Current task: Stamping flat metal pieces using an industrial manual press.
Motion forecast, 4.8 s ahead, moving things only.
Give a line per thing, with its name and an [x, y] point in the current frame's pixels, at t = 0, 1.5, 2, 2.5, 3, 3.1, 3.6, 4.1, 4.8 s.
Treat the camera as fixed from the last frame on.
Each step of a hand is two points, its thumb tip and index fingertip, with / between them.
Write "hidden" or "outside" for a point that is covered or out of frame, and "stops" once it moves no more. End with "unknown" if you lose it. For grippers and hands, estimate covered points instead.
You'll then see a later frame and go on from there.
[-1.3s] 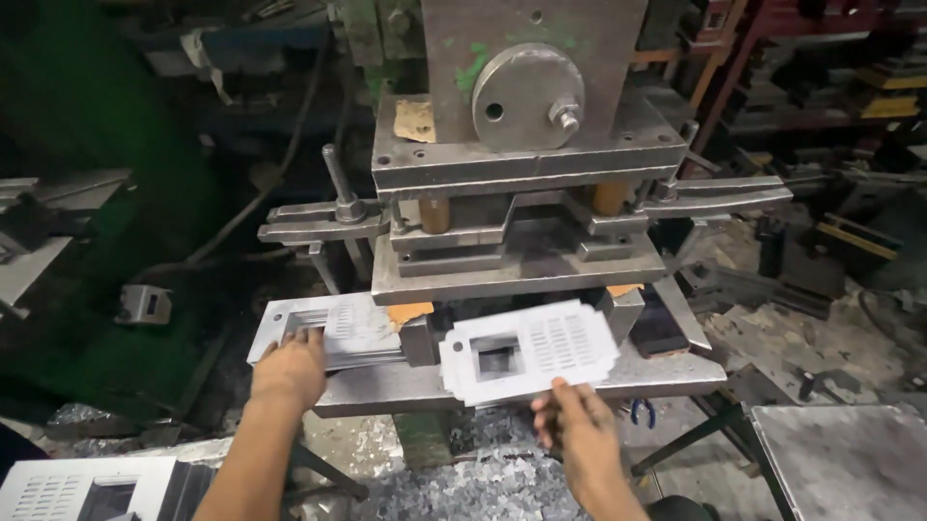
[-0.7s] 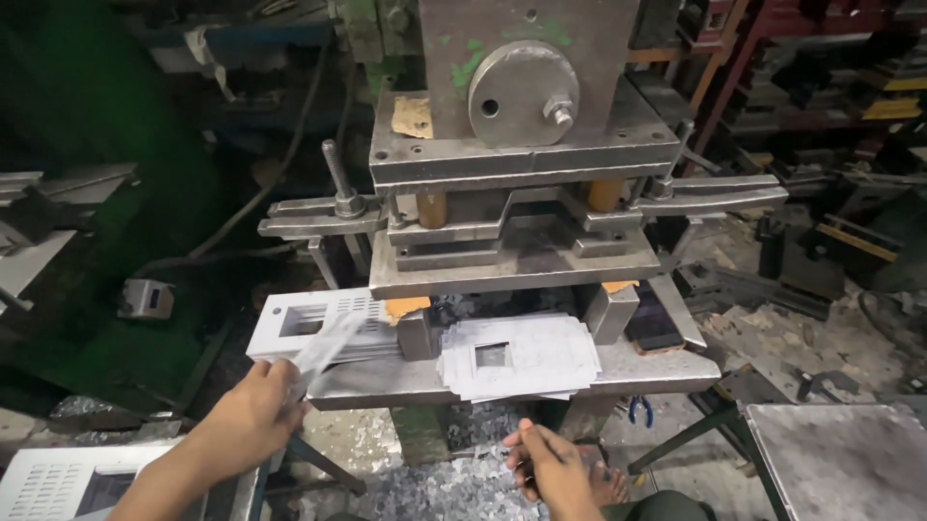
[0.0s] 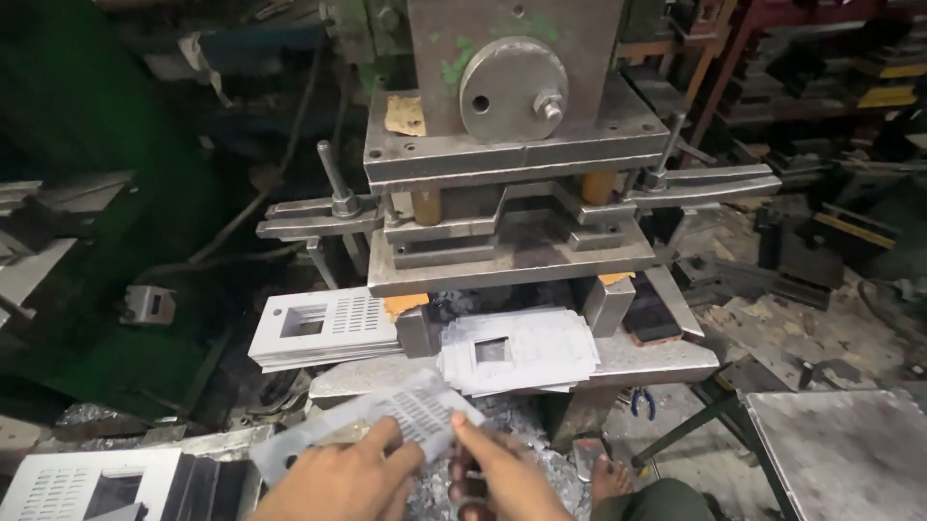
slotted metal plate with square cutout: [369, 430] [511, 238] [512, 240] [511, 237] [510, 238] [516, 236] [514, 348] stops
slotted metal plate with square cutout: [323, 321] [323, 321] [323, 321] [323, 321] [323, 321] [323, 321] [323, 321] [327, 319] [328, 419]
left hand: [402, 487]/[408, 454] [361, 381]/[342, 326] [366, 382]/[344, 325] [363, 380]/[344, 324] [362, 379]/[345, 327] [360, 378]/[344, 327] [354, 373]/[345, 327] [288, 358]/[293, 346] [309, 483]/[304, 447]
right hand: [461, 418]/[456, 451] [522, 235]/[511, 238] [522, 237]/[517, 237] [523, 237]/[513, 237] [523, 222]/[519, 226] [530, 234]/[528, 245] [560, 387]/[545, 408] [578, 439]/[565, 457] [493, 462]/[479, 479]

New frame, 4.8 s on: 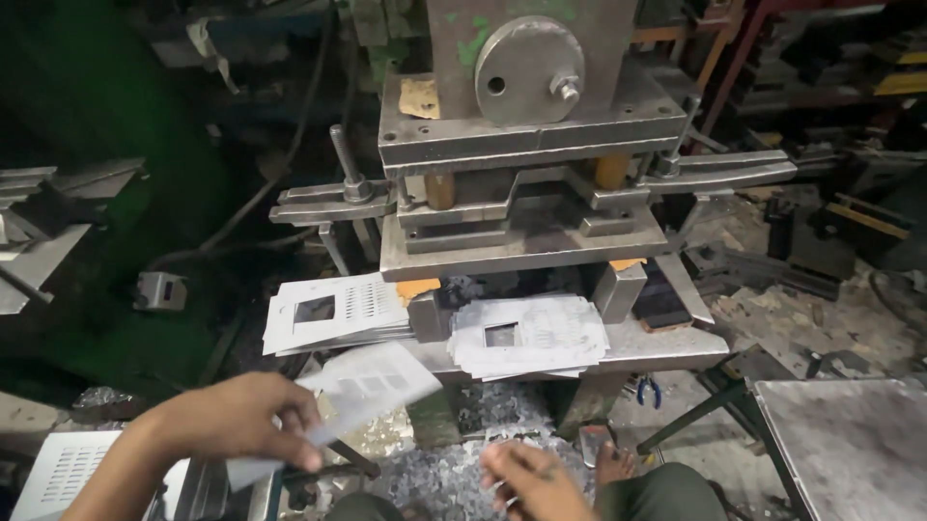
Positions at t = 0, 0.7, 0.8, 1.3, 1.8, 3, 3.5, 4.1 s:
slotted metal plate with square cutout: [342, 404] [524, 240] [521, 229] [515, 226] [518, 223] [519, 227] [518, 231] [527, 341]
left hand: [324, 466]/[317, 432] [377, 356]/[345, 312] [372, 361]/[346, 312] [367, 368]/[347, 313] [368, 370]/[347, 312] [364, 367]/[347, 311] [360, 367]/[348, 314] [307, 360]/[306, 345]
right hand: [503, 448]/[489, 464] [555, 249]/[549, 251] [550, 235]/[544, 237] [526, 223]/[516, 228] [545, 223]/[537, 215] [536, 221]/[527, 217] [546, 225]/[543, 236] [567, 391]/[557, 414]

